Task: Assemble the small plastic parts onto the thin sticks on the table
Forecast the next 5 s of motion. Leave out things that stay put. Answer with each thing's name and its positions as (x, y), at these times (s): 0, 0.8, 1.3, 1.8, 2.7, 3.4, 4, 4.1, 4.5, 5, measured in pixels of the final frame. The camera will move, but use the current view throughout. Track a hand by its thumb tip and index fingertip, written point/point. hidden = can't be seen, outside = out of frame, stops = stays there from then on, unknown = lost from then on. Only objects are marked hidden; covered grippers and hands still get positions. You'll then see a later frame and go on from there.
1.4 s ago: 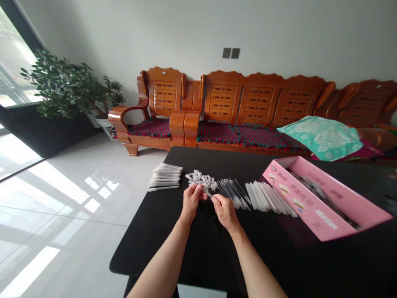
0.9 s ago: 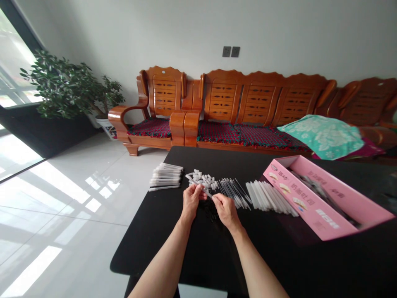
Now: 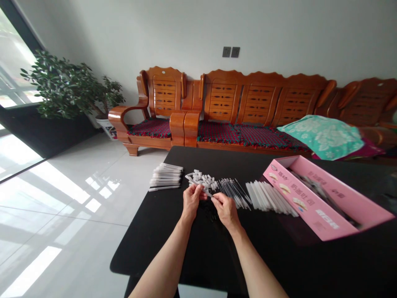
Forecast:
translucent white pen barrel: (202, 190) (202, 190) (200, 188) (196, 186) (188, 185) (206, 193) stops
thin pen refill: hidden hidden hidden (209, 197) (238, 193) hidden hidden hidden hidden hidden
left hand: (203, 184)/(203, 189) (203, 184)/(203, 189) (203, 184)/(203, 189) (201, 183)/(201, 187) (191, 181)/(192, 183) (195, 181)/(199, 182) (197, 182)/(201, 184) (196, 182)/(200, 184) (198, 182)/(201, 184) (194, 182)/(195, 183)
right hand: (212, 197)/(211, 200) (211, 198)/(211, 199) (212, 197)/(210, 200) (213, 199)/(211, 202) (245, 196)/(243, 196) (213, 198)/(215, 206) (214, 197)/(210, 205) (213, 198)/(210, 205) (214, 196)/(209, 201) (209, 199)/(207, 205)

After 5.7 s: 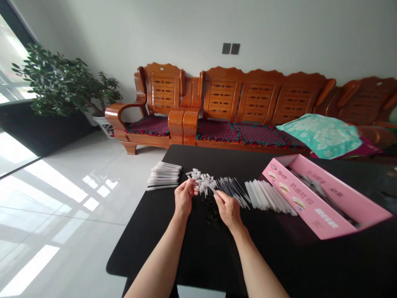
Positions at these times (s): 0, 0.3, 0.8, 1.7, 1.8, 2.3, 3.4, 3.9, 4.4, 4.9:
translucent white pen barrel: (212, 190) (236, 185) (273, 191) hidden hidden hidden hidden hidden hidden hidden
translucent white pen barrel: (162, 187) (162, 187) (162, 187) (162, 187) (162, 187) (159, 187) (208, 190) (198, 189) stops
left hand: (191, 179)/(194, 180) (196, 182)/(197, 181) (191, 183)/(189, 184) (192, 187)/(192, 182) (192, 188)/(191, 182) (176, 187)/(176, 181) (208, 192)/(209, 191) (200, 184)/(201, 186) stops
right hand: (216, 195)/(213, 194) (239, 190)/(238, 186) (277, 194)/(278, 192) (239, 194)/(233, 185) (239, 195)/(233, 186) (238, 195)/(233, 188) (218, 194)/(214, 199) (216, 194)/(212, 203) (210, 197)/(209, 203) (210, 198)/(209, 205)

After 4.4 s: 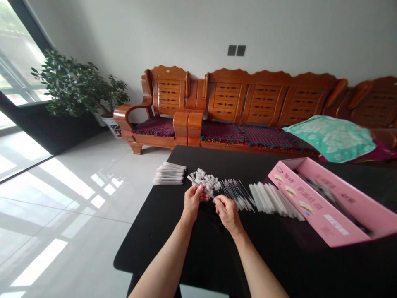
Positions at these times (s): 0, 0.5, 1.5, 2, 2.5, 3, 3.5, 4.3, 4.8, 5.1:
translucent white pen barrel: (202, 190) (202, 189) (202, 189) (202, 189) (202, 189) (202, 189) (201, 189) (199, 187) (195, 185) (192, 185)
left hand: (205, 186)/(205, 188) (205, 185)/(205, 189) (205, 185)/(205, 189) (205, 185)/(205, 189) (205, 185)/(205, 189) (205, 185)/(204, 189) (204, 185)/(204, 189) (201, 184)/(201, 188) (201, 184)/(201, 187) (194, 182)/(195, 184)

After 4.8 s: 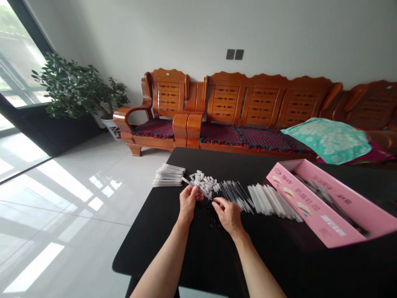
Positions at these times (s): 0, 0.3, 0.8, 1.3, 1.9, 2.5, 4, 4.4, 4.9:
translucent white pen barrel: (194, 187) (191, 186) (192, 186) (207, 192) (209, 196) (209, 195) (256, 196) hidden hidden
thin pen refill: (208, 198) (212, 197) (242, 196) hidden hidden hidden hidden hidden hidden
left hand: (200, 186)/(200, 189) (193, 184)/(194, 186) (195, 185)/(197, 185) (207, 189)/(208, 186) (200, 185)/(202, 184) (199, 184)/(200, 185) (198, 187)/(195, 186) (196, 189)/(196, 182) (175, 187)/(177, 179)
right hand: (213, 202)/(213, 201) (220, 200)/(218, 202) (253, 201)/(251, 200) (216, 197)/(214, 202) (218, 200)/(214, 209) (218, 198)/(212, 204) (254, 195)/(254, 189) (243, 194)/(242, 189) (242, 195)/(241, 189)

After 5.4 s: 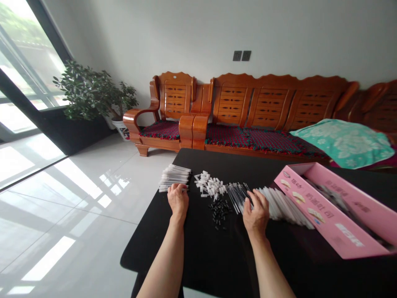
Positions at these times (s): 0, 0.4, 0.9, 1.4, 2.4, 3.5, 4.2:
translucent white pen barrel: (172, 190) (178, 191) (197, 194) (218, 193) (207, 192) stops
left hand: (184, 190)/(187, 188) (191, 193)/(194, 192) (211, 194)/(215, 194) (214, 191)/(215, 195) (207, 187)/(208, 191) stops
right hand: (248, 198)/(247, 192) (247, 198)/(246, 192) (224, 201)/(220, 197) (231, 198)/(227, 198) (220, 202)/(218, 208) (219, 202)/(218, 204) (219, 202)/(219, 204)

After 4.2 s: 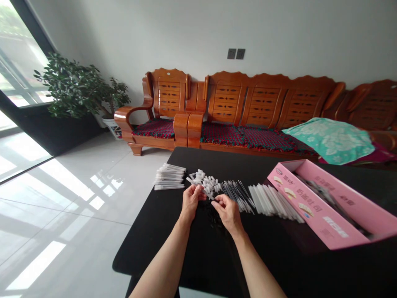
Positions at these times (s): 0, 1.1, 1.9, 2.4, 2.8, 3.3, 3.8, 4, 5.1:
translucent white pen barrel: (201, 190) (194, 186) (191, 186) (208, 191) (212, 196) (209, 195) stops
thin pen refill: hidden (210, 198) (244, 194) hidden hidden hidden hidden hidden hidden
left hand: (203, 185)/(203, 189) (197, 183)/(198, 187) (193, 183)/(195, 184) (207, 190)/(209, 188) (200, 185)/(203, 186) (199, 184)/(201, 185) (198, 184)/(200, 186) stops
right hand: (214, 201)/(214, 202) (215, 204)/(216, 205) (254, 199)/(252, 199) (219, 197)/(216, 202) (220, 199)/(215, 208) (217, 200)/(214, 206) (216, 201)/(213, 207) (217, 199)/(213, 205) (213, 202)/(210, 208)

